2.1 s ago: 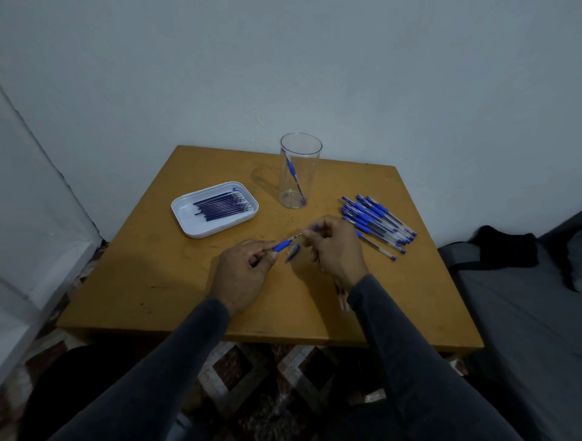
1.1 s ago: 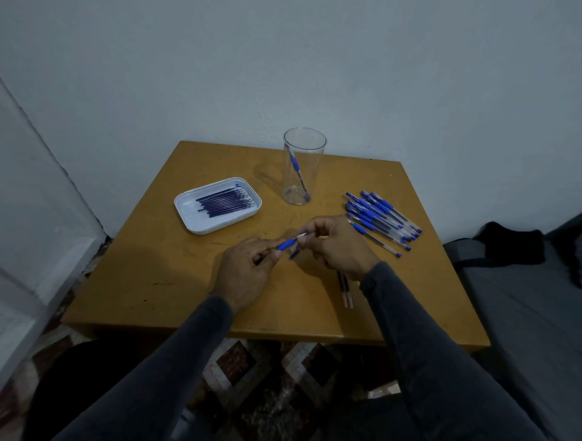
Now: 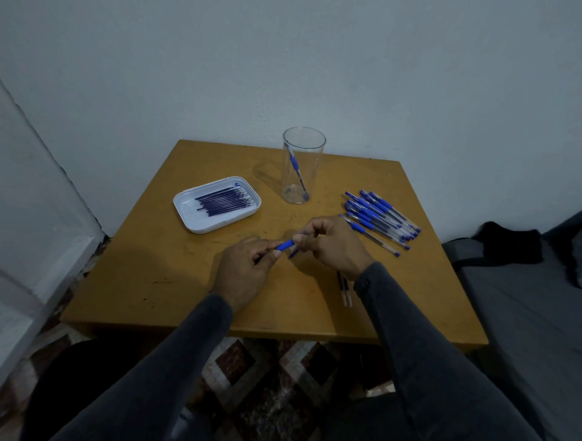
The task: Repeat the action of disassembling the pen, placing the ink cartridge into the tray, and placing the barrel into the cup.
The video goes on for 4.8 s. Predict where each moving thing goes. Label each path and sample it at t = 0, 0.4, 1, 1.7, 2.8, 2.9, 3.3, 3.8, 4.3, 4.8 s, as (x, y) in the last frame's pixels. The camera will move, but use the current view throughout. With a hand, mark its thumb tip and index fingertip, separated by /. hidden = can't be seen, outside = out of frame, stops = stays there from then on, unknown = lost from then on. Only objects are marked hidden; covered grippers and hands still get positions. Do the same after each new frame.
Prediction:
blue-grip clear pen: (274, 250) (265, 241) (271, 246) (271, 246) (335, 118) (332, 113) (313, 148) (301, 174) stops
blue-grip clear pen: (370, 235) (370, 235) (370, 235) (370, 235) (370, 235) (370, 235) (370, 235) (370, 235) (356, 219) (353, 217)
clear pen cap with blue clip: (294, 252) (295, 252) (309, 223) (296, 230) (366, 93) (357, 91) (318, 131) (296, 156) stops
small silver pen tip: (298, 238) (287, 221) (295, 230) hidden hidden hidden hidden hidden hidden hidden
left hand: (276, 250)/(283, 237) (268, 240)/(272, 227) (273, 245)/(276, 231) (272, 247)/(278, 232) (307, 232)/(304, 216) (310, 233)/(305, 214) stops
right hand: (295, 236)/(297, 239) (297, 235)/(302, 234) (309, 222)/(314, 212) (297, 232)/(301, 225) (354, 102)/(369, 83) (347, 99)/(359, 79) (315, 133)/(317, 124) (334, 135)/(330, 138) (351, 227)/(351, 218) (350, 222)/(350, 212)

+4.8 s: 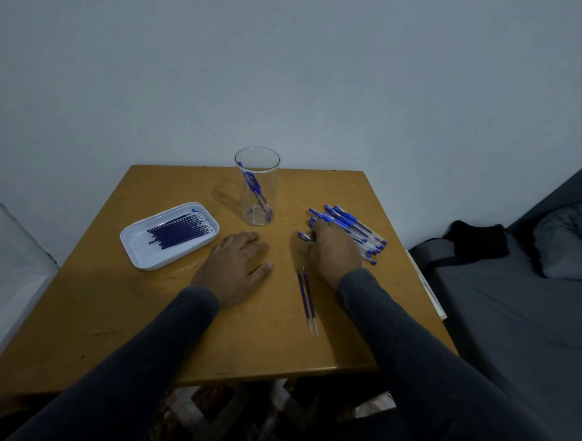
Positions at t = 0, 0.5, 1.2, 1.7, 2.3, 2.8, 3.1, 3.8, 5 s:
blue-grip clear pen: (311, 240) (266, 274) (219, 292) (216, 294) (216, 297) (213, 300) (212, 300) (204, 300) (206, 302)
clear pen cap with blue clip: (305, 236) (264, 233) (246, 263) (245, 266) (247, 271) (246, 272) (247, 273) hidden (243, 268)
left hand: (271, 262)/(267, 241) (240, 264)/(243, 249) (233, 279)/(238, 276) (234, 280)/(239, 285) (233, 283)/(237, 290) (234, 284)/(237, 292) (234, 284)/(237, 290) (226, 284)/(232, 269) (231, 290)/(232, 270)
right hand: (314, 241)/(314, 231) (259, 236)/(261, 218) (239, 267)/(241, 263) (244, 265)/(240, 269) (247, 267)/(242, 272) (248, 268)/(242, 272) (248, 268)/(243, 273) (245, 265)/(248, 269) (250, 273)/(240, 258)

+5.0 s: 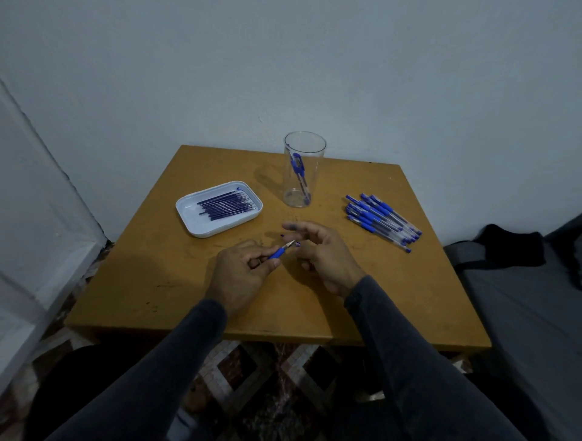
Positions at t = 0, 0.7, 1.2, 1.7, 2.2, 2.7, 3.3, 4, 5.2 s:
blue-grip clear pen: (268, 257) (264, 254) (264, 253) (267, 253) (269, 257) (270, 256) (270, 256) (206, 226) (199, 232)
small silver pen tip: (291, 244) (287, 253) (284, 258) (287, 257) stops
blue ink cartridge: hidden hidden hidden (287, 238) (356, 234) (340, 249) (341, 253) (340, 255) hidden
left hand: (276, 259)/(277, 242) (271, 253)/(272, 236) (271, 253)/(270, 234) (274, 253)/(273, 233) (276, 257)/(277, 241) (276, 258)/(278, 242) (276, 256)/(277, 242) (212, 225)/(209, 216) (202, 233)/(199, 222)
right hand: (293, 247)/(285, 232) (301, 232)/(297, 232) (284, 255)/(289, 246) (290, 233)/(283, 237) (352, 232)/(346, 230) (337, 250)/(344, 255) (334, 251)/(340, 255) (261, 216)/(258, 216) (236, 198)/(220, 199)

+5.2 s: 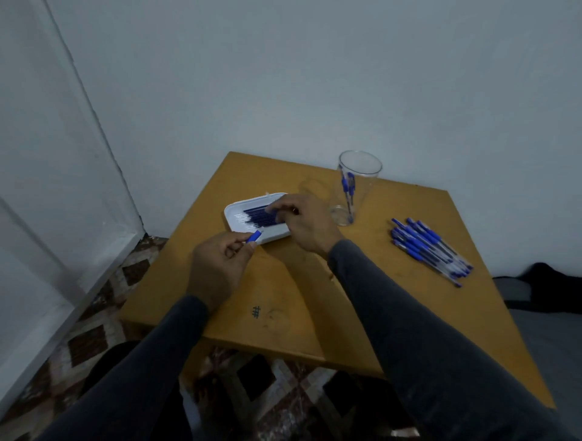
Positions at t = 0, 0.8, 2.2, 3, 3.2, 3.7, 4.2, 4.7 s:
blue-grip clear pen: (247, 242) (324, 270) (321, 272) stops
small silver pen tip: (335, 278) (335, 278) (335, 278) (353, 260) (360, 259) (351, 267) stops
blue ink cartridge: (271, 214) (383, 243) (349, 262) (346, 262) (348, 262) hidden hidden hidden
left hand: (251, 243)/(249, 232) (328, 274)/(333, 261) (326, 273)/(331, 260) (326, 273)/(329, 261) (328, 276)/(330, 263) stops
right hand: (286, 212)/(271, 211) (375, 244)/(370, 252) (374, 239)/(354, 256) (354, 260)/(350, 257) (361, 260)/(354, 257) (350, 252)/(350, 275) (349, 255)/(346, 267) (346, 265)/(345, 269)

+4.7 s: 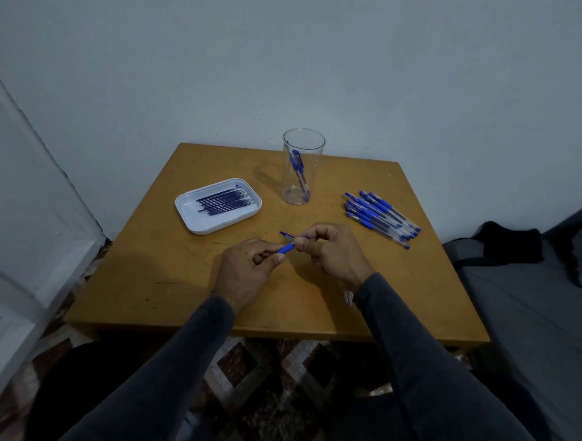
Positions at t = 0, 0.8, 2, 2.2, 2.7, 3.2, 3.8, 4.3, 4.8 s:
blue-grip clear pen: (276, 253) (264, 241) (272, 250) (271, 251) (273, 249) (331, 157) (311, 147) (302, 171) (302, 171)
clear pen cap with blue clip: (286, 235) (291, 234) (297, 230) (296, 231) (294, 231) (358, 132) (316, 127) (314, 156) (314, 156)
small silver pen tip: (297, 243) (283, 220) hidden hidden hidden hidden hidden hidden hidden
left hand: (281, 254)/(283, 243) (268, 242)/(269, 227) (276, 252)/(279, 237) (276, 253)/(279, 239) (274, 252)/(278, 240) (296, 241)/(295, 223) (312, 230)/(308, 216) stops
right hand: (297, 239)/(297, 243) (294, 237)/(297, 233) (297, 231)/(296, 227) (298, 233)/(296, 228) (293, 233)/(293, 228) (352, 138)/(360, 122) (318, 126)/(317, 113) (322, 130)/(318, 133) (366, 222)/(364, 215)

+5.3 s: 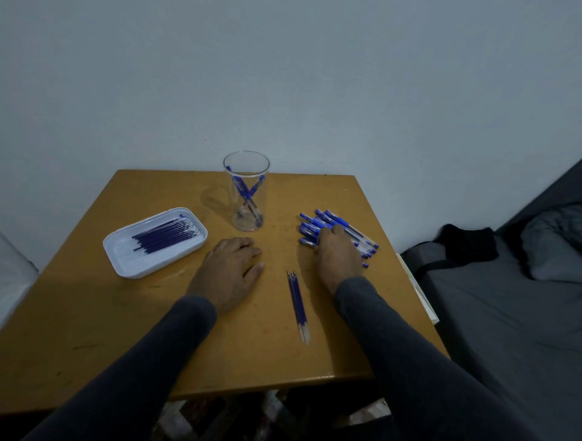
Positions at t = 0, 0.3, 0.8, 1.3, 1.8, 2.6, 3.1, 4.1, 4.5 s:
blue-grip clear pen: (313, 245) (301, 242) (196, 310) (179, 318) (183, 319) (170, 318) (176, 326) stops
clear pen cap with blue clip: (306, 242) (289, 235) (242, 248) (238, 268) (242, 271) (246, 276) (237, 294) stops
left hand: (263, 260)/(261, 244) (261, 263)/(260, 251) (223, 268)/(232, 283) (227, 286)/(231, 282) (223, 286)/(232, 292) (215, 283)/(220, 271) (225, 295)/(226, 272) (224, 294)/(228, 279) (224, 293)/(229, 279)
right hand: (320, 247)/(322, 232) (305, 242)/(303, 229) (236, 258)/(242, 256) (234, 268)/(233, 273) (240, 268)/(236, 274) (240, 277)/(244, 271) (233, 257)/(238, 282) (241, 270)/(241, 273) (243, 276)/(237, 266)

